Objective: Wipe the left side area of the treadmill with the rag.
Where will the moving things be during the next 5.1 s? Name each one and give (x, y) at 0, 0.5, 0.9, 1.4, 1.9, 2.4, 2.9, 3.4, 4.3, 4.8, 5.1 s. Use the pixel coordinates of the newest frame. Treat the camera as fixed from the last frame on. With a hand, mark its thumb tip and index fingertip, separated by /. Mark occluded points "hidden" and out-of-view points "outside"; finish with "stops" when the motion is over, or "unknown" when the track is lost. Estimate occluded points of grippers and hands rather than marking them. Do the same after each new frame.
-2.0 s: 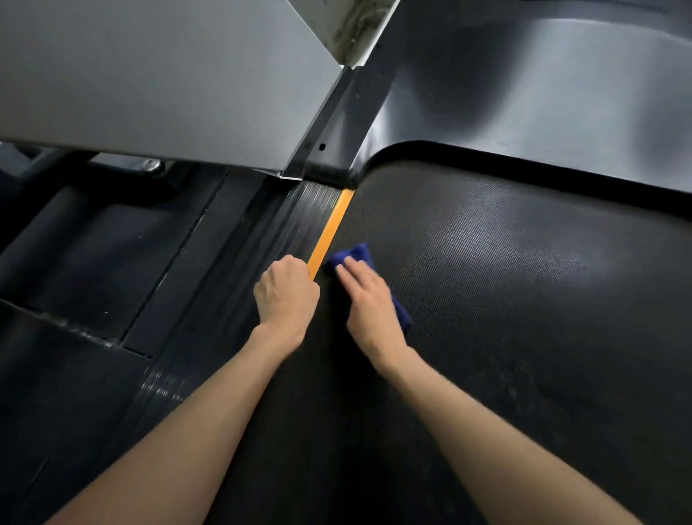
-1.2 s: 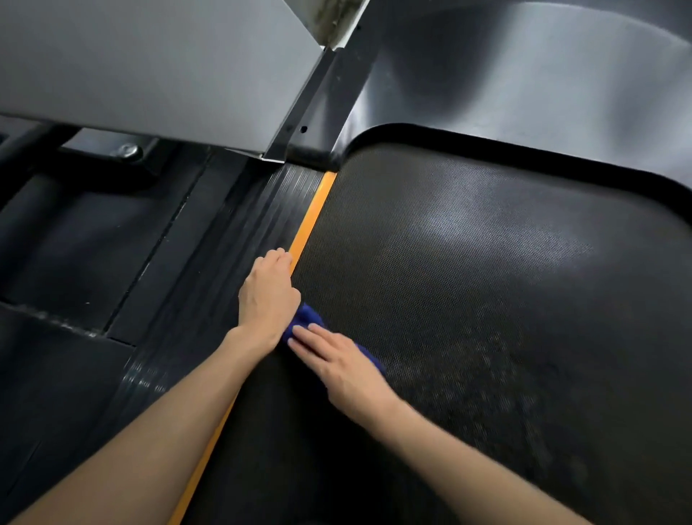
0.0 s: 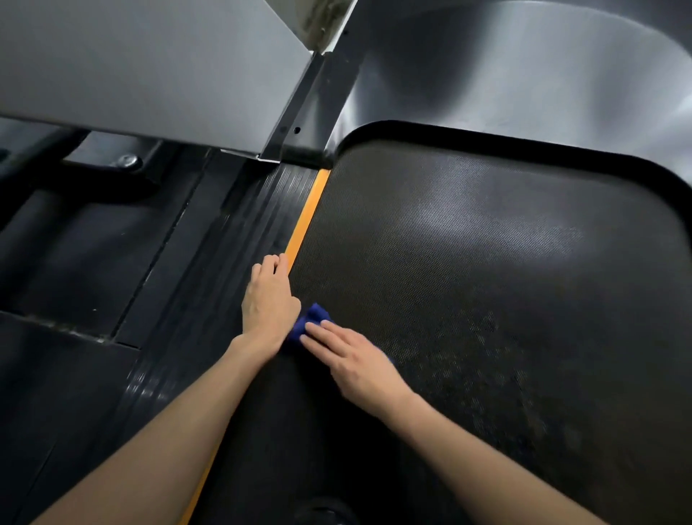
blue rag: (322, 333) (356, 315) (451, 272) (387, 309) (328, 350) (329, 311) (326, 276) (448, 317) (468, 339) (487, 323) (406, 362)
left hand: (283, 292)/(281, 251) (279, 288)/(281, 255) (276, 291)/(280, 255) (281, 288)/(283, 257) (280, 286)/(283, 258) (285, 278)/(284, 253) (285, 274)/(284, 244) (357, 270)/(366, 235) (386, 302)/(391, 272) (347, 322)/(357, 274) (333, 335)/(338, 283)
right hand: (332, 366)/(308, 337) (330, 337)/(332, 308) (444, 284)/(442, 258) (394, 326)/(372, 300) (340, 368)/(311, 348) (338, 335)/(310, 318) (346, 298)/(314, 282) (459, 345)/(433, 313) (481, 358)/(452, 326) (492, 349)/(475, 311) (415, 389)/(386, 353)

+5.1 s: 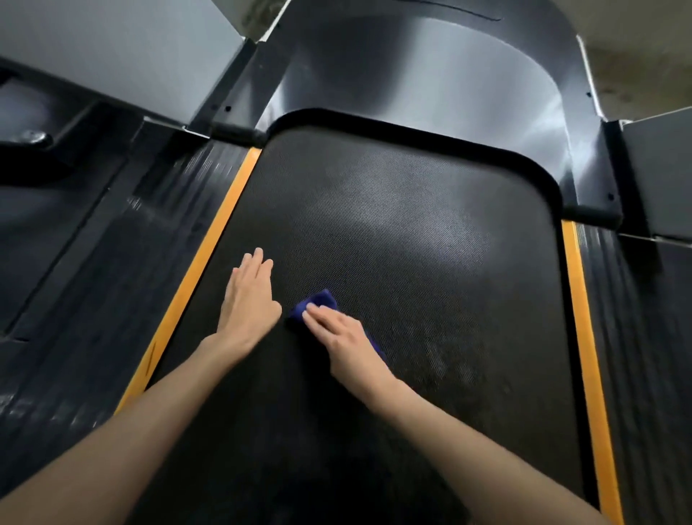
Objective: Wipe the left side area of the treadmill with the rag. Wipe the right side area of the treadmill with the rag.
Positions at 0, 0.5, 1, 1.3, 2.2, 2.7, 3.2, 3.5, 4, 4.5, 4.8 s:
blue rag: (330, 322) (345, 325) (427, 279) (384, 310) (257, 329) (253, 256) (246, 266) (277, 302) (439, 305) (467, 299) (471, 276)
left hand: (259, 298)/(265, 249) (236, 310)/(213, 257) (205, 304)/(189, 269) (197, 305)/(190, 271) (183, 312)/(188, 261) (170, 315)/(189, 262) (174, 314)/(190, 264) (205, 301)/(220, 250) (371, 297)/(393, 269) (469, 294)/(461, 273) (460, 273)/(470, 260)
right hand: (337, 344)/(311, 315) (361, 356)/(332, 322) (433, 302)/(417, 267) (397, 325)/(378, 300) (267, 342)/(234, 329) (274, 274)/(243, 254) (255, 277)/(234, 261) (291, 324)/(257, 305) (455, 284)/(453, 264) (592, 320)/(598, 299) (600, 325)/(606, 299)

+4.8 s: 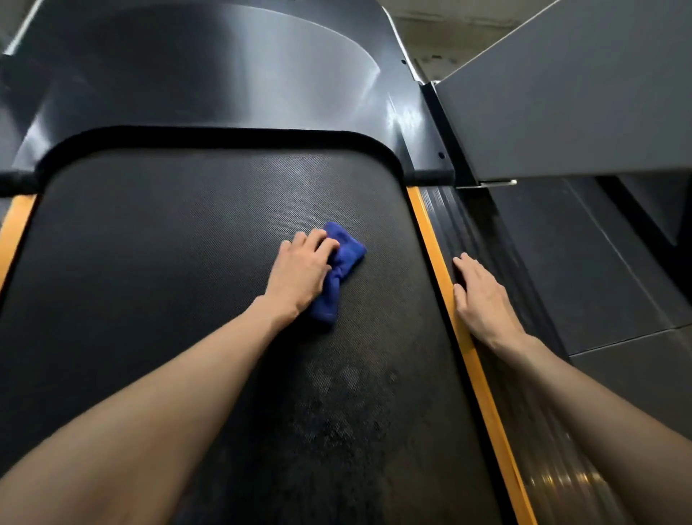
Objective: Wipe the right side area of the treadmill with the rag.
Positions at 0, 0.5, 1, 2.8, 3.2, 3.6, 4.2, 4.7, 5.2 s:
blue rag: (334, 271) (322, 248) (371, 276) (392, 319) (377, 282) (366, 289) (348, 301) (351, 292) (367, 285)
left hand: (323, 271)/(328, 254) (334, 240)/(328, 229) (371, 284)/(382, 281) (409, 334)/(423, 324) (401, 279)/(394, 272) unknown

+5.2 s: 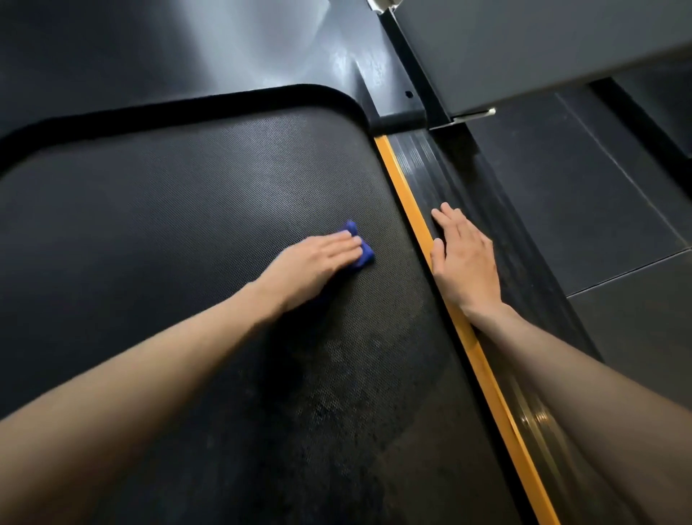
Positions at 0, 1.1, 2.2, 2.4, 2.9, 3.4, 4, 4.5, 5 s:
blue rag: (339, 252) (397, 367) (262, 387) (352, 331) (323, 348) (254, 370) (135, 402) (29, 482) outside
left hand: (342, 272)/(354, 258) (415, 378)/(411, 374) (147, 400)/(177, 370) (148, 409)/(180, 382) (99, 433)/(135, 400) (54, 463)/(87, 423) outside outside outside
right hand: (436, 235)/(436, 206) (437, 236)/(437, 206) (237, 424)/(230, 377) (351, 344)/(329, 310) (332, 364)/(307, 329) (267, 394)/(236, 359) (150, 426)/(118, 402) (53, 487)/outside (44, 463)/outside

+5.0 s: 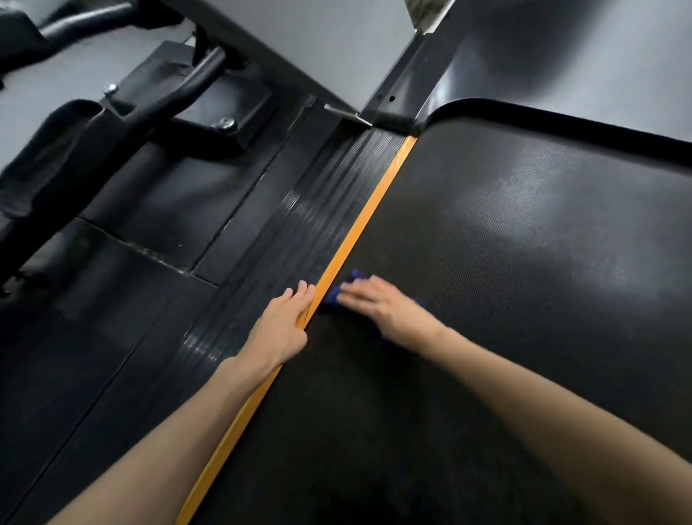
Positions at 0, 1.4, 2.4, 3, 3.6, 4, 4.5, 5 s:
blue rag: (356, 296) (459, 331) (335, 361) (308, 418) (304, 408) (389, 330) (438, 319) (404, 343)
left hand: (290, 325)/(310, 275) (300, 335)/(309, 282) (276, 359)/(278, 305) (276, 356)/(278, 305) (277, 357)/(280, 305) (272, 362)/(279, 315) (261, 383)/(276, 326) (265, 386)/(276, 325)
right hand: (374, 310)/(344, 291) (440, 337)/(456, 301) (343, 383)/(309, 352) (324, 437)/(285, 417) (320, 430)/(282, 406) (389, 344)/(384, 310) (442, 330)/(439, 296) (413, 359)/(397, 327)

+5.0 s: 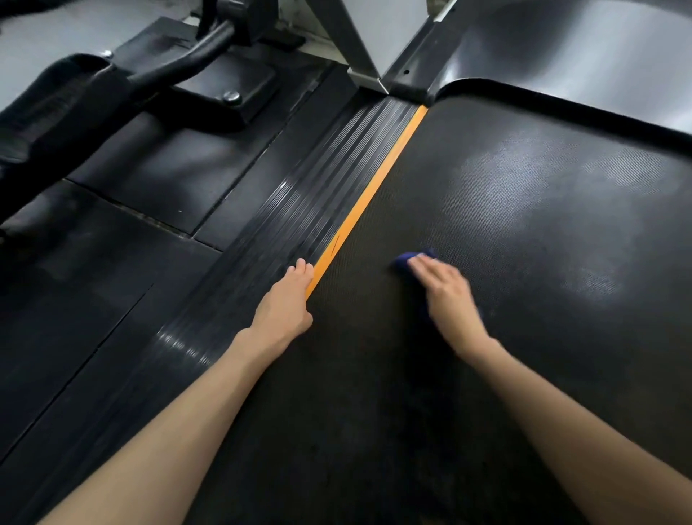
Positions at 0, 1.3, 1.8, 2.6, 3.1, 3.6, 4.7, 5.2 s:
blue rag: (423, 276) (444, 261) (384, 248) (471, 284) (438, 325) (335, 401) (365, 372) (437, 325)
left hand: (297, 308)/(309, 253) (316, 305)/(310, 259) (292, 306)/(308, 258) (284, 321)/(293, 276) (291, 327)/(297, 279) (288, 329)/(297, 279) (290, 338)/(298, 283) (275, 330)/(297, 278)
right hand: (432, 288)/(416, 263) (439, 270)/(429, 245) (384, 265)/(365, 245) (483, 303)/(475, 271) (453, 344)/(428, 316) (350, 414)/(312, 387) (366, 398)/(343, 357) (428, 339)/(423, 300)

